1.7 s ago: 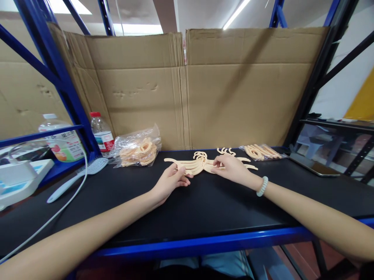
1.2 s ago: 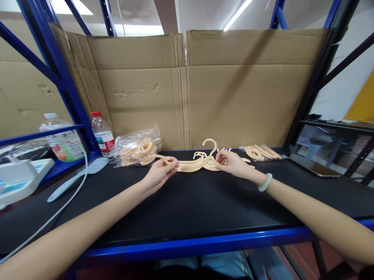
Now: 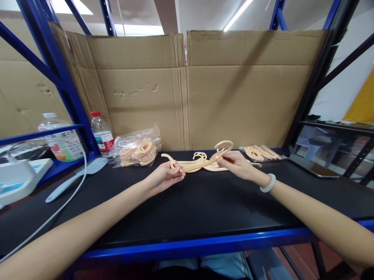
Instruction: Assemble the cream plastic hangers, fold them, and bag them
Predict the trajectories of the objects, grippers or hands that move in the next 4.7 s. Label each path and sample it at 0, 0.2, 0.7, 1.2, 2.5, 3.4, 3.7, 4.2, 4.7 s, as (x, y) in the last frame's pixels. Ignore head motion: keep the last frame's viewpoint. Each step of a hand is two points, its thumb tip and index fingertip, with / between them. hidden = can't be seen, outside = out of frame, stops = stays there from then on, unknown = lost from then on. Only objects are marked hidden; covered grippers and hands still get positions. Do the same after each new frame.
cream plastic hanger body: (220, 156) (220, 156) (218, 153) (220, 151) (207, 165) (208, 171) stops
cream hanger end piece: (172, 162) (170, 162) (166, 161) (167, 162) (163, 172) (160, 179) (159, 180) (162, 175) (160, 175)
left hand: (183, 170)/(177, 168) (181, 174)/(174, 170) (182, 170)/(174, 167) (198, 191)/(198, 192) (198, 190)/(200, 173) (194, 192)/(201, 180) (194, 186)/(199, 177) (193, 184)/(199, 175) (189, 180)/(193, 175)
right hand: (217, 160)/(214, 164) (215, 162)/(213, 168) (215, 158)/(214, 162) (217, 153)/(220, 158) (210, 167)/(206, 166) (221, 175)/(222, 177) (216, 168)/(214, 171) (213, 165)/(213, 169) (221, 166)/(220, 166)

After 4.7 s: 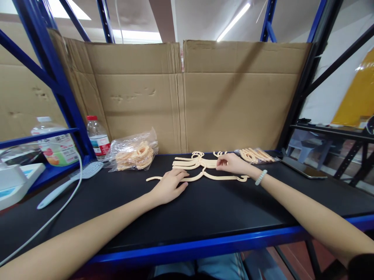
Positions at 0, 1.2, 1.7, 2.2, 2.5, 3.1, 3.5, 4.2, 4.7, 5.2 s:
cream plastic hanger body: (199, 163) (199, 164) (199, 164) (199, 164) (199, 164) (200, 163) (200, 162) (202, 150) (214, 158) (214, 164)
cream hanger end piece: (157, 178) (161, 186) stops
cream hanger end piece: hidden (228, 154) (227, 154) (229, 152) (221, 142) (183, 164) (173, 150) (155, 157) (159, 164) (162, 166)
left hand: (186, 183)/(190, 178) (195, 205)/(204, 207) (195, 206)/(204, 207) (195, 206)/(204, 208) (199, 199)/(206, 196) (185, 167)/(192, 172) (173, 159)/(175, 159) (170, 161)/(167, 158) (171, 171)/(168, 171) (172, 174)/(168, 174)
right hand: (217, 169)/(217, 168) (235, 154)/(233, 155) (228, 155)/(230, 155) (227, 154)/(228, 154) (217, 145)/(217, 144) (183, 162)/(185, 163) (206, 163)/(200, 161) (215, 157)/(213, 155) (220, 165)/(216, 166) (222, 167)/(217, 167)

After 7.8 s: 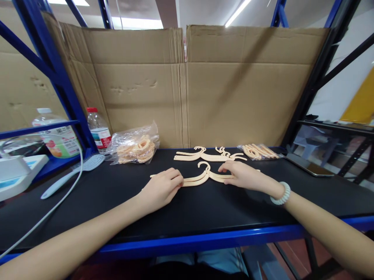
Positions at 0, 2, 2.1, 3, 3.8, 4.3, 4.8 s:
cream hanger end piece: (154, 176) (164, 175) (164, 175) (161, 174) (163, 175) (157, 174) (157, 174)
left hand: (178, 184)/(180, 188) (162, 175)/(162, 176) (162, 174)/(161, 175) (159, 179)/(168, 171) (171, 178)/(174, 176) (170, 172)/(172, 172) (172, 174)/(175, 174)

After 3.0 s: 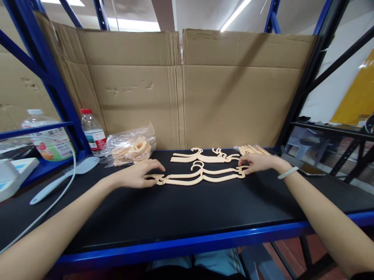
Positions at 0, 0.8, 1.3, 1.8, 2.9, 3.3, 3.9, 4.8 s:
cream plastic hanger body: (197, 158) (197, 158) (197, 158) (197, 158) (197, 158) (197, 158) (197, 155) (213, 152)
cream hanger end piece: (216, 152) (216, 152) (216, 152) (217, 151) (199, 148) (166, 170) (156, 153) (159, 159)
left hand: (155, 181)/(164, 173) (168, 180)/(170, 178) (167, 174)/(168, 174) (168, 176)/(171, 176) (188, 183)/(191, 175) (183, 174)/(184, 178) (171, 162)/(171, 166) (170, 166)/(166, 167)
right hand: (245, 172)/(240, 168) (229, 175)/(229, 174) (235, 155)/(232, 156) (226, 154)/(216, 156) (207, 150)/(211, 149) (191, 164)/(192, 174) (209, 159)/(211, 161) (224, 157)/(220, 157)

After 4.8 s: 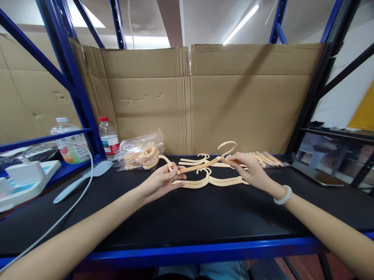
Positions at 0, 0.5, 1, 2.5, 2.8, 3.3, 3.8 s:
cream plastic hanger body: (221, 158) (220, 159) (221, 158) (214, 163) (213, 155) (208, 165) (209, 176)
cream hanger end piece: (169, 163) (170, 163) (170, 162) (164, 165) (159, 166) (168, 185) (166, 182)
left hand: (179, 171)/(175, 172) (180, 173)/(176, 173) (181, 174)/(175, 173) (179, 177)/(169, 175) (177, 170)/(167, 171) (197, 222)/(199, 226) (192, 205)/(195, 206)
right hand: (232, 163)/(227, 163) (232, 164)/(227, 162) (232, 164)/(228, 163) (230, 172)/(224, 169) (228, 172)/(219, 164) (225, 177)/(221, 178) (228, 185)/(227, 188)

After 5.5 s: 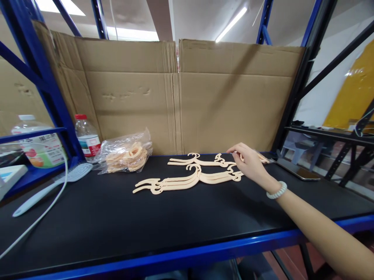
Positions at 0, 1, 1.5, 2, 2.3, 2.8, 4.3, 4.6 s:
cream plastic hanger body: (195, 161) (195, 161) (195, 161) (195, 161) (195, 161) hidden (194, 157) (202, 150)
cream hanger end piece: (219, 158) (219, 158) (219, 159) (219, 157) (219, 156) (178, 174) (138, 160) (137, 163)
right hand: (236, 153)/(228, 155) (232, 153)/(226, 153) (221, 158)/(216, 157) (216, 160)/(213, 163) (219, 152)/(215, 155) (193, 179)/(194, 175) (210, 158)/(207, 160) (216, 156)/(213, 158)

